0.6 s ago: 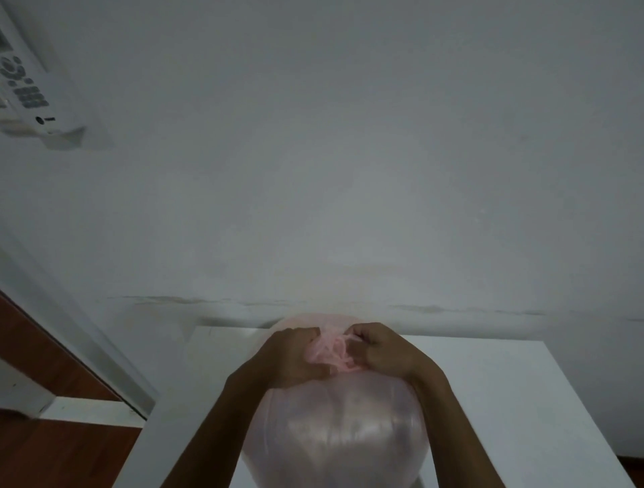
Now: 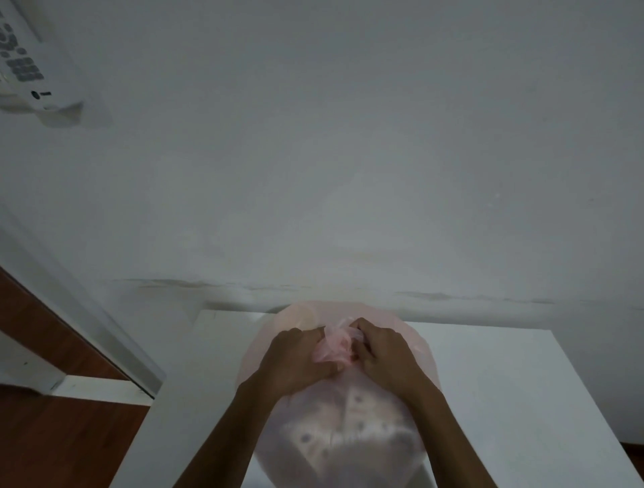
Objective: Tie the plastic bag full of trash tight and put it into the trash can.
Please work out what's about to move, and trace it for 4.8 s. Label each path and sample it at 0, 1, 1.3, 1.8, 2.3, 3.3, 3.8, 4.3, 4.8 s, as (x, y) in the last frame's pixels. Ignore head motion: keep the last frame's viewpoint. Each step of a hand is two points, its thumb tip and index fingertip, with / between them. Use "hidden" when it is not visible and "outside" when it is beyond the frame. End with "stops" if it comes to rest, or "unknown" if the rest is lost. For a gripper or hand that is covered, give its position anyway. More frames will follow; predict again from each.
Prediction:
pink plastic bag of trash: (339, 397) (340, 410) (336, 421) (336, 406) (339, 407) (340, 406) (334, 406) (332, 402) (327, 400)
left hand: (342, 359)/(330, 337) (350, 378)/(340, 354) (330, 336)/(327, 335) (335, 313)/(334, 318) (321, 315)/(334, 323) (355, 346)/(359, 344) (346, 359)/(332, 326) (331, 326)/(335, 321) (307, 315)/(307, 326)
right hand: (355, 339)/(349, 333) (353, 354)/(348, 354) (360, 322)/(355, 329) (343, 329)/(330, 339) (335, 370)/(307, 374) (337, 333)/(328, 346) (351, 328)/(337, 326) (344, 349)/(335, 343) (336, 354)/(334, 342)

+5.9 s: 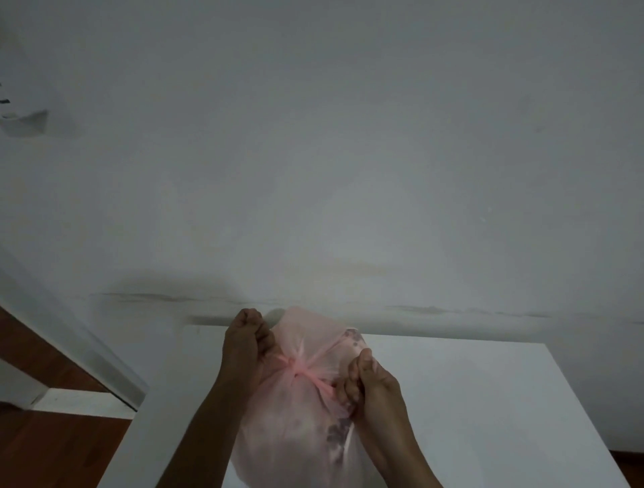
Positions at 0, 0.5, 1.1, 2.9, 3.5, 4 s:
pink plastic bag of trash: (302, 408) (317, 404) (314, 409) (129, 470) (152, 478) (161, 482)
left hand: (260, 320)/(253, 328) (268, 312)/(267, 329) (274, 338)/(271, 335) (112, 454)/(112, 451) outside/(133, 477) outside
right hand: (366, 349)/(355, 382) (388, 356)/(377, 409) (358, 361)/(372, 338) (137, 461)/(156, 449) (161, 485)/(183, 458) outside/(190, 470)

